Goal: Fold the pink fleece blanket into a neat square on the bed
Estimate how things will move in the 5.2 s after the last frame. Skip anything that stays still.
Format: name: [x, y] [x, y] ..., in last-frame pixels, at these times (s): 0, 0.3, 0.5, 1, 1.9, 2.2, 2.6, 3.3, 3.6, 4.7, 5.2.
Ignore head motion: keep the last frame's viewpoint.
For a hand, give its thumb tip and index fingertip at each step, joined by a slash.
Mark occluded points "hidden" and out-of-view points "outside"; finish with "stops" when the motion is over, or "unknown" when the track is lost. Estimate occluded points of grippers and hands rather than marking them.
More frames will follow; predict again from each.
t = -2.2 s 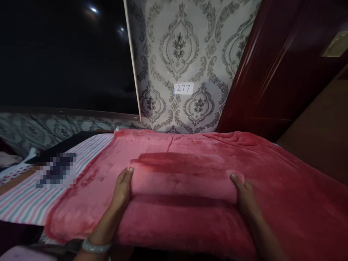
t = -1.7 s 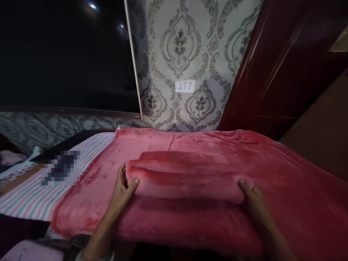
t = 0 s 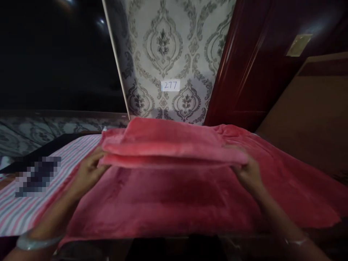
small folded pink fleece blanket: [173, 141] [171, 166] [169, 166] [169, 166] [169, 166] [169, 166] [169, 166] [169, 166] [169, 166] [167, 170] [158, 147]
left hand: [117, 161]/[115, 158] [117, 195]/[117, 197] [114, 180]/[118, 177] [154, 185]/[151, 167] [174, 201]/[175, 182] [173, 200]/[175, 183] [148, 195]/[153, 180] [126, 197]/[132, 181] [126, 200]/[129, 180] [123, 192]/[126, 175] unknown
right hand: [226, 158]/[227, 152] [221, 193]/[216, 181] [229, 183]/[221, 174] [194, 180]/[191, 165] [179, 184]/[173, 172] [179, 186]/[173, 174] [199, 196]/[190, 181] [227, 196]/[218, 177] [224, 199]/[221, 177] [214, 183]/[214, 168] [243, 131]/[242, 128]

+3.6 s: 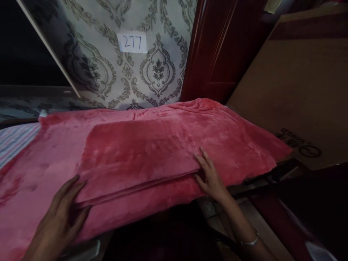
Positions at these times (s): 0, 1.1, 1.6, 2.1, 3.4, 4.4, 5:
small folded pink fleece blanket: [139, 154] [137, 158] [112, 134] [147, 165] stops
left hand: [87, 203]/[84, 181] [80, 195]/[76, 177] unknown
right hand: [197, 172]/[195, 154] [188, 161]/[188, 145] [218, 100]/[216, 98] [178, 124]/[178, 126] [149, 135]/[148, 128] [166, 141]/[165, 131] [187, 136]/[186, 134]

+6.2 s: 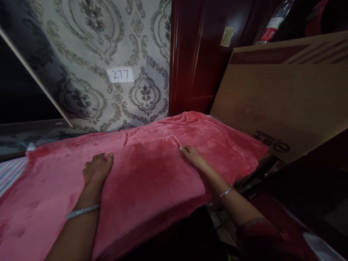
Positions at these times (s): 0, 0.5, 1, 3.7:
left hand: [112, 153]/[106, 156] [111, 155]/[100, 151] [78, 216]/[83, 211] [96, 159]/[96, 160]
right hand: [180, 149]/[181, 153] [184, 155]/[187, 160] [193, 173]/[194, 171] [173, 139]/[175, 144]

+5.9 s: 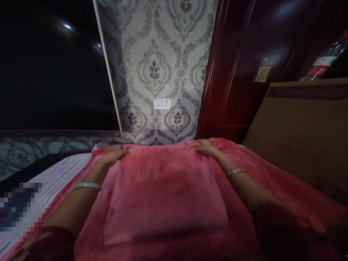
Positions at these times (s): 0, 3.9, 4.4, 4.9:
small folded pink fleece blanket: [165, 187] [174, 193] [167, 189] [168, 201]

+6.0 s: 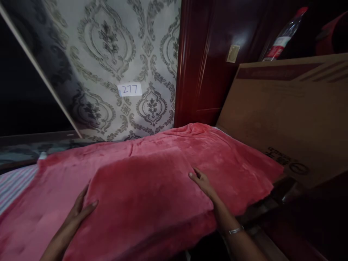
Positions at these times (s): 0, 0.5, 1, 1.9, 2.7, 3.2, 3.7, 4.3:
small folded pink fleece blanket: [142, 199] [149, 186] [173, 196] [164, 201] [178, 188] [189, 178] hidden hidden
left hand: [98, 197]/[92, 185] [94, 169]/[94, 157] unknown
right hand: [189, 173]/[186, 166] [200, 168]/[197, 151] [206, 215]/[210, 192] [204, 169]/[201, 163] unknown

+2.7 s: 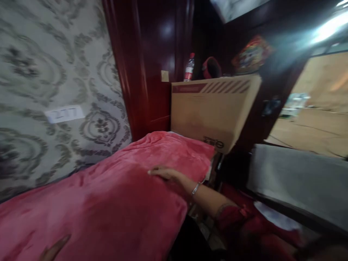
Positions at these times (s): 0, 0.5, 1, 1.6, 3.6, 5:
small folded pink fleece blanket: [139, 200] [145, 185] [240, 181] [339, 176] outside hidden

